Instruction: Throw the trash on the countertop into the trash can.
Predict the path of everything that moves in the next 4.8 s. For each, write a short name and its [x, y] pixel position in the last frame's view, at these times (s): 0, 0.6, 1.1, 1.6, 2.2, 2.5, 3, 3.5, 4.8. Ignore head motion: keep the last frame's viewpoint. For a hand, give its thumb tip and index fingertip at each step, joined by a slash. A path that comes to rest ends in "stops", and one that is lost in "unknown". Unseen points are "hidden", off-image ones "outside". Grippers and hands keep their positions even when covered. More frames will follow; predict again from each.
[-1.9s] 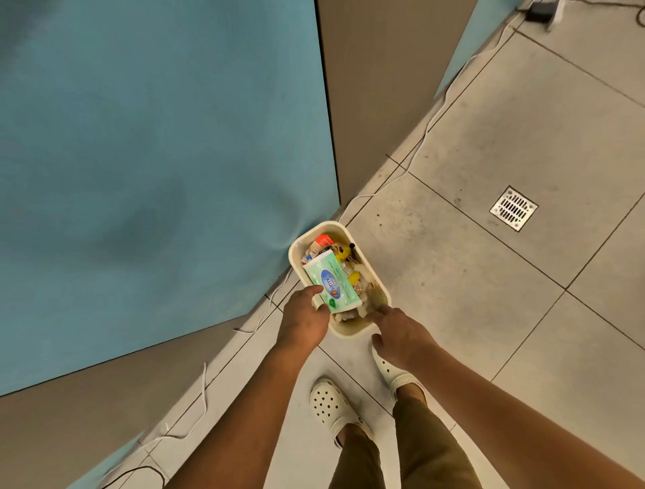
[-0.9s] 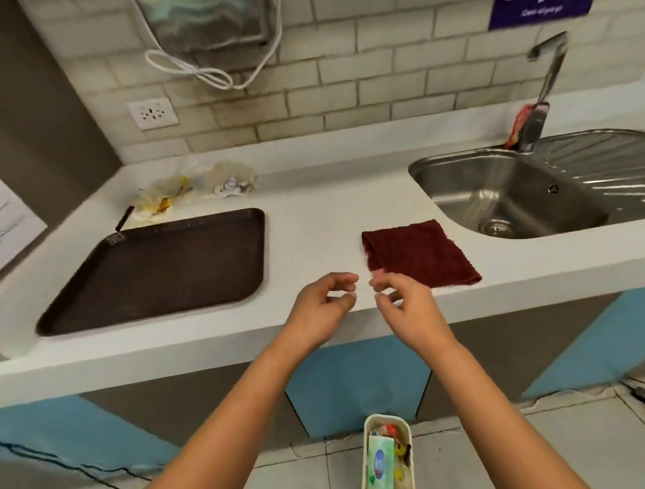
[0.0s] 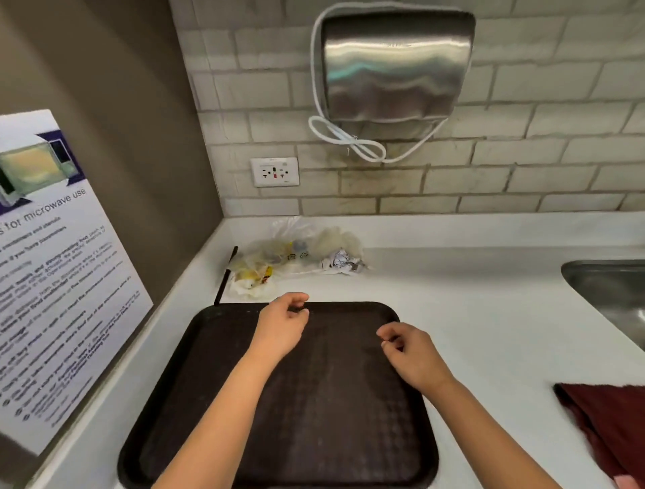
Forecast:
crumpled translucent plastic glove: [253, 261] [261, 249] [268, 250] [247, 226] [271, 235] [305, 249] [441, 294] outside outside
clear plastic bag: [292, 249] [292, 249] [293, 246] [293, 241] [329, 233] [383, 234] [527, 300] outside outside
left hand: [302, 307]/[306, 293] [271, 262]/[263, 240] [254, 248]/[256, 240] [240, 227]/[232, 219] [255, 244]/[260, 225] [288, 245]/[297, 229] [446, 282]/[454, 277] outside outside
right hand: [384, 342]/[375, 335] [322, 281]/[315, 273] [303, 268]/[295, 248] [310, 268]/[301, 247] [359, 242]/[356, 234] [413, 252]/[411, 224] [559, 319]/[569, 293] outside outside

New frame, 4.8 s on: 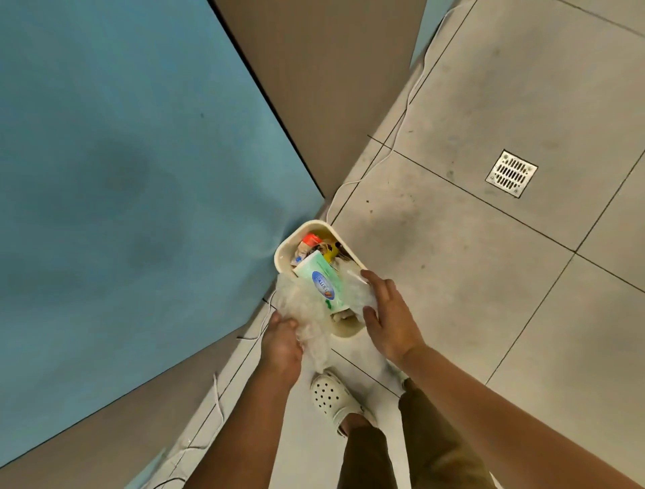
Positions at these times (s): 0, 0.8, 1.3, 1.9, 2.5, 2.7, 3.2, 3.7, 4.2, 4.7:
crumpled translucent plastic glove: [304, 314] [296, 257] [306, 251] stops
clear plastic bag: [355, 287] [329, 276] [337, 273] [338, 274] [323, 285] stops
left hand: [296, 325]/[291, 301] [314, 284]/[298, 261] [319, 265]/[316, 266] [322, 258]/[308, 254] [300, 283]/[300, 271] [286, 295]/[291, 273] unknown
right hand: [361, 306]/[356, 273] [339, 311]/[336, 283] [338, 301]/[350, 264] [342, 296]/[353, 268] [362, 315]/[358, 296] [369, 324]/[359, 296] unknown

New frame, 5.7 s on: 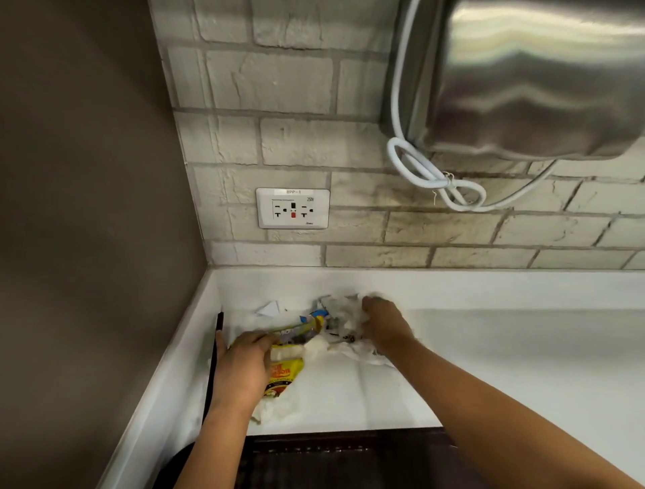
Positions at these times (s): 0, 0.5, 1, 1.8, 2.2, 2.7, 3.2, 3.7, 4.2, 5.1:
large yellow snack wrapper: [292, 332] [332, 301] [504, 399] outside outside outside outside outside outside outside
crumpled beige plastic wrap: [350, 315] [444, 285] outside hidden hidden outside outside outside outside outside
left hand: [262, 350]/[276, 334] [300, 329]/[309, 316] [483, 438]/[512, 425] unknown
right hand: [373, 316]/[364, 310] [467, 284]/[480, 281] outside unknown

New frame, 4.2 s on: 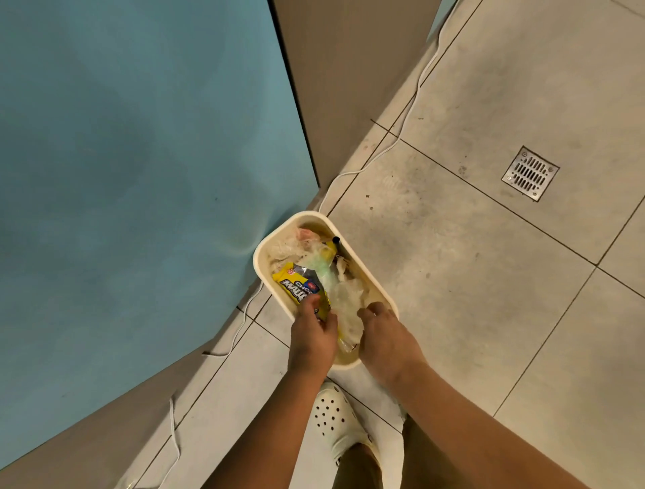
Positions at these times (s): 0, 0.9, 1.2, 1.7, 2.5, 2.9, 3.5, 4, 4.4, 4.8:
large yellow snack wrapper: [301, 287] [310, 303] stops
crumpled beige plastic wrap: [348, 302] [359, 328] stops
left hand: [333, 311]/[323, 293] [306, 380]/[309, 343] unknown
right hand: [367, 330]/[357, 310] [408, 382]/[386, 351] unknown

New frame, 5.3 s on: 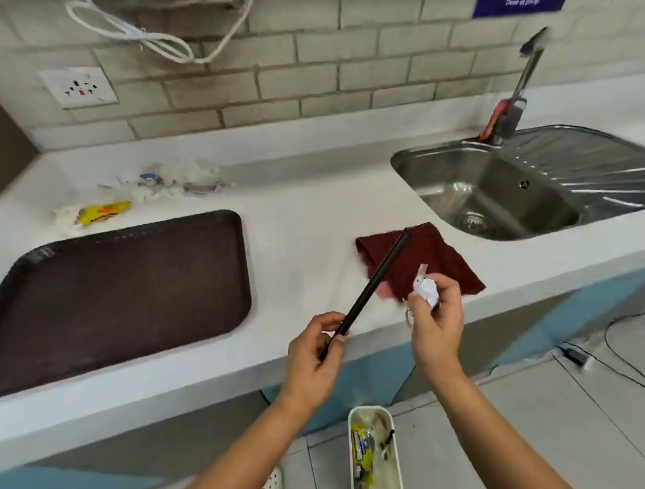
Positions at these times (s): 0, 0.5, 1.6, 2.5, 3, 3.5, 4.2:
black straw: [367, 292] [361, 471] outside outside outside stops
crumpled white paper ball: [424, 293] [450, 459] outside [388, 476] stops
left hand: [346, 345]/[350, 329] outside/[347, 477] outside [367, 487]/[369, 485] [409, 435]/[416, 430] [378, 309]/[388, 299] [113, 213]/[118, 202]
right hand: [414, 302]/[425, 288] [444, 467]/[443, 451] outside/[391, 485] outside/[393, 484] [441, 431]/[431, 410] [421, 298]/[407, 287] [226, 220]/[214, 215]

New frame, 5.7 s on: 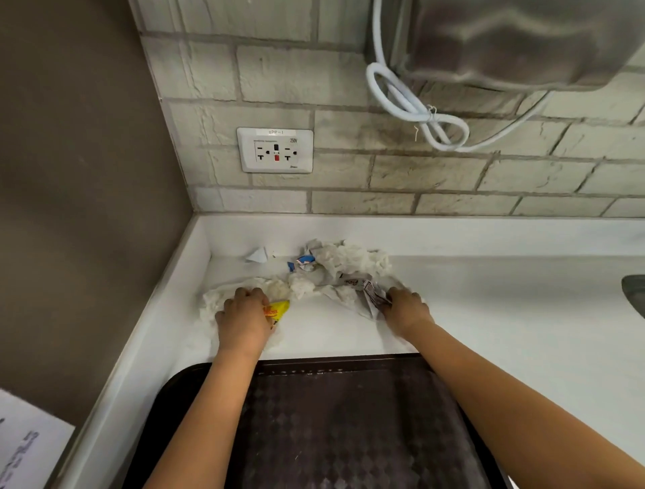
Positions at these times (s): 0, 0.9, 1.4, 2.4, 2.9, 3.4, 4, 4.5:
small yellow and red wrapper: [276, 311] [478, 369] outside outside outside outside outside hidden
white and silver foil wrapper: [371, 292] [599, 371] outside outside outside outside outside outside
left hand: [267, 316]/[261, 300] [453, 375]/[482, 354] outside outside outside outside outside outside
right hand: [384, 304]/[390, 302] outside/[627, 431] outside outside outside outside outside outside

